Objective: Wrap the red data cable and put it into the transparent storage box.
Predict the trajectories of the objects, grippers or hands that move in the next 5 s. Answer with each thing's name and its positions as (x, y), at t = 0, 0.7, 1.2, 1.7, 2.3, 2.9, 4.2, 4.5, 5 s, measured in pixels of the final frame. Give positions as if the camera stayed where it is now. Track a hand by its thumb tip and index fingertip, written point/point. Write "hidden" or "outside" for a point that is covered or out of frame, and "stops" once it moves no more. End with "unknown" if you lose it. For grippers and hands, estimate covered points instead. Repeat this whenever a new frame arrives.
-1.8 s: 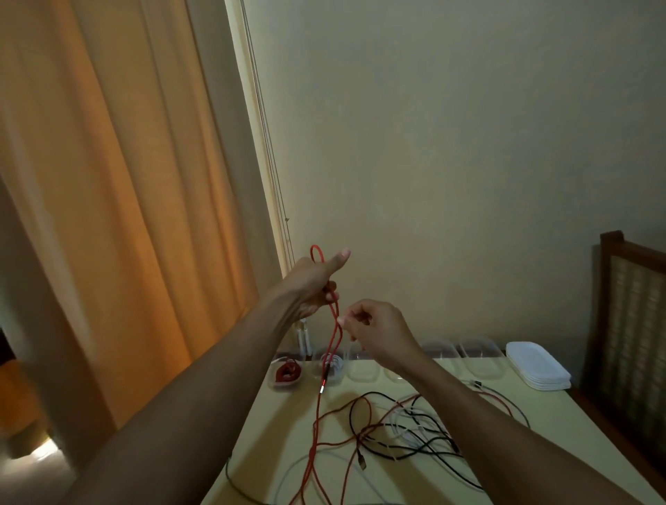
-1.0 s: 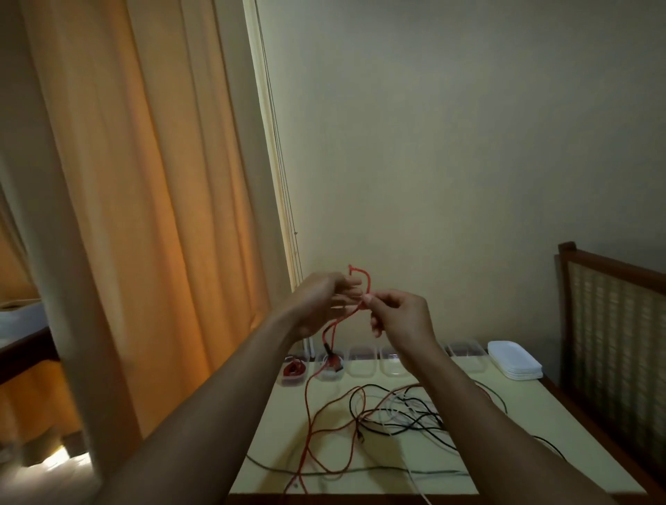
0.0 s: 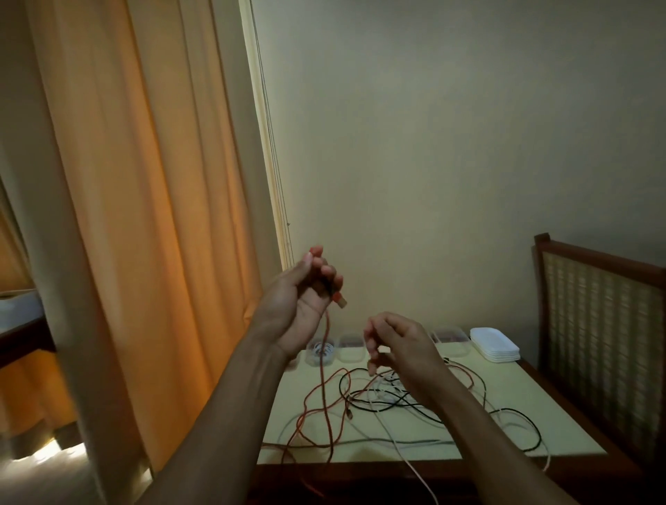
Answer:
red data cable: (326, 331) (331, 330) (368, 318) (360, 317) (341, 313) (362, 343) (321, 333) (343, 345) (332, 343)
left hand: (313, 258)/(324, 251) (296, 257)/(312, 253) (348, 321)/(359, 325) (349, 329)/(363, 339) (325, 282)/(338, 272) (345, 343)/(360, 358) (318, 324)/(329, 307) (333, 365)/(358, 344) (317, 374)/(347, 350)
right hand: (371, 320)/(364, 337) (346, 355)/(329, 354) (388, 306)/(386, 300) (386, 282)/(383, 276) (357, 340)/(345, 341) (385, 323)/(384, 317) (367, 342)/(364, 342) (352, 320)/(354, 317) (361, 319)/(353, 312)

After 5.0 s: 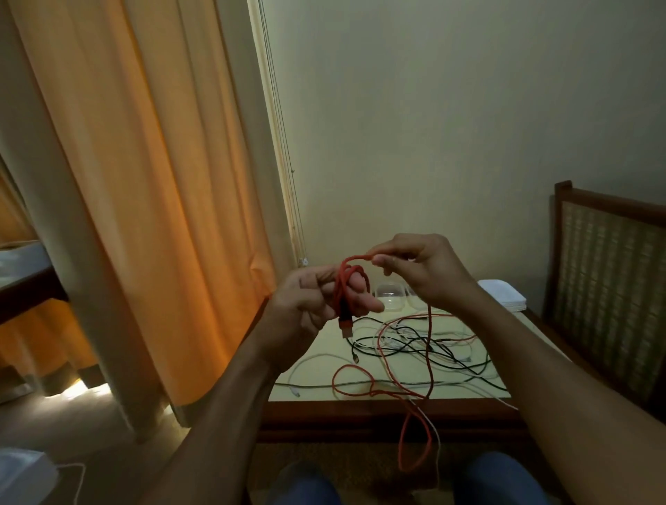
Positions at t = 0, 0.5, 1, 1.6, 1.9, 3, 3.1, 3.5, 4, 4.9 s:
red data cable: (344, 283) (312, 261) (346, 281) (345, 274) (318, 239) (381, 330) (378, 325) (343, 268) (353, 280) (369, 300)
left hand: (330, 313)/(362, 289) (308, 275)/(318, 239) (334, 312)/(366, 274) (330, 309)/(364, 280) (316, 269)/(333, 216) (356, 351)/(396, 332) (353, 351)/(395, 327) (335, 307)/(357, 245) (340, 322)/(359, 266) (346, 340)/(388, 296)
right hand: (375, 261)/(367, 253) (373, 303)/(367, 300) (364, 275)/(364, 272) (367, 235)/(360, 228) (360, 261)/(352, 256) (389, 268)/(388, 262) (389, 269)/(383, 265) (374, 319)/(365, 319) (383, 312)/(382, 313) (392, 255)/(386, 249)

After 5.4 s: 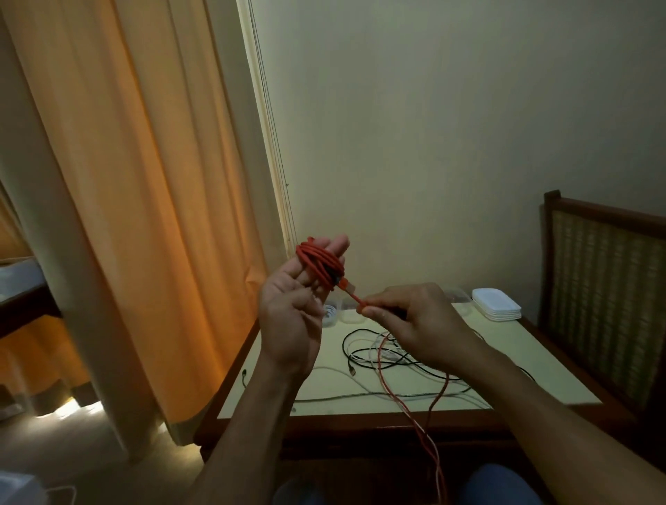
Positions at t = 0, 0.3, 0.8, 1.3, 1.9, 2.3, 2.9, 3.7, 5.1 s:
red data cable: (321, 263) (322, 267) (357, 308) (351, 294) (313, 263) (328, 282) (353, 306) (340, 293) (324, 277)
left hand: (322, 305)/(327, 245) (325, 305)/(329, 250) (343, 341)/(379, 302) (337, 339)/(375, 292) (316, 302)/(322, 248) (323, 320)/(340, 269) (336, 340)/(368, 310) (341, 336)/(353, 275) (336, 326)/(336, 257)
right hand: (365, 310)/(355, 305) (365, 319)/(368, 326) (358, 268)/(360, 266) (376, 263)/(370, 260) (355, 316)/(358, 324) (361, 306)/(357, 312) (362, 242)/(363, 236) (364, 342)/(356, 338) (371, 347)/(361, 339)

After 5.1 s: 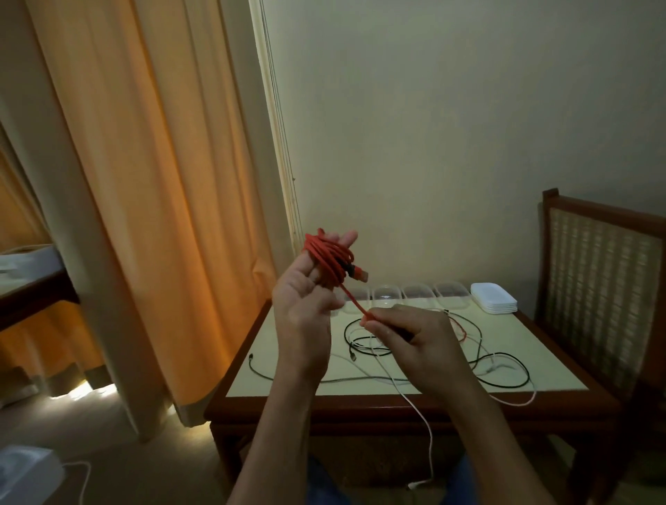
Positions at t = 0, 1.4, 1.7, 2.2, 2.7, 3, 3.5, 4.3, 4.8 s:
red data cable: (329, 258) (345, 294) (335, 262) (339, 268) (352, 281) (355, 279) (322, 237) (315, 233) (358, 277)
left hand: (339, 299)/(340, 240) (339, 329)/(361, 277) (338, 308)/(344, 246) (325, 311)/(354, 259) (337, 313)/(369, 287) (338, 311)/(373, 282) (319, 280)/(339, 226) (309, 268)/(330, 230) (346, 304)/(375, 285)
right hand: (369, 321)/(360, 314) (376, 332)/(365, 322) (368, 318)/(362, 312) (369, 287)/(375, 286) (363, 246)/(366, 240) (360, 227)/(353, 220) (374, 260)/(354, 261) (398, 226)/(393, 227) (386, 210)/(381, 212)

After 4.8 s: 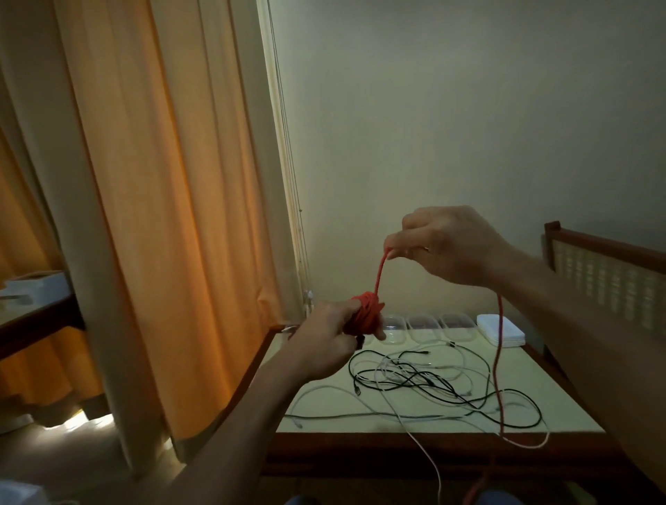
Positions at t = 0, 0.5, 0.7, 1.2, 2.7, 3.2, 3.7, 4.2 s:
red data cable: (364, 313) (379, 314) (358, 294) (353, 291) (339, 295) (377, 340) (351, 318) (318, 296)
left hand: (352, 339)/(381, 320) (360, 355)/(396, 317) (347, 337)/(375, 290) (342, 324)/(371, 292) (340, 329)/(354, 286) (397, 360)/(396, 348) (354, 314)/(365, 324) (329, 297)/(339, 293)
right hand: (391, 250)/(386, 250) (386, 301)/(379, 308) (385, 332)/(371, 337) (392, 312)/(387, 318) (383, 358)/(377, 359) (408, 304)/(403, 306) (380, 283)/(370, 283) (357, 370)/(356, 373)

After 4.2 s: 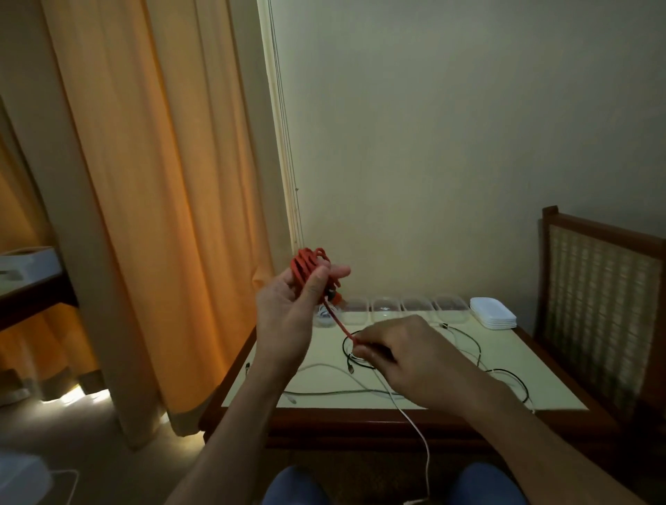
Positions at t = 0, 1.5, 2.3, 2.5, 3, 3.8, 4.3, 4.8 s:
red data cable: (312, 271) (378, 327) (373, 331) (373, 324) (374, 315) (378, 306) (385, 296) (379, 295)
left hand: (323, 272)/(334, 269) (386, 316)/(383, 312) (369, 321)/(381, 310) (363, 311)/(381, 300) (362, 309)/(373, 284) (362, 296)/(372, 278) (365, 286)/(375, 266) (365, 288)/(373, 271)
right hand: (351, 345)/(349, 349) (391, 324)/(379, 302) (399, 259)/(393, 253) (382, 276)/(376, 272) (404, 270)/(403, 267) (397, 280)/(380, 294) (370, 306)/(368, 287) (370, 309)/(374, 307)

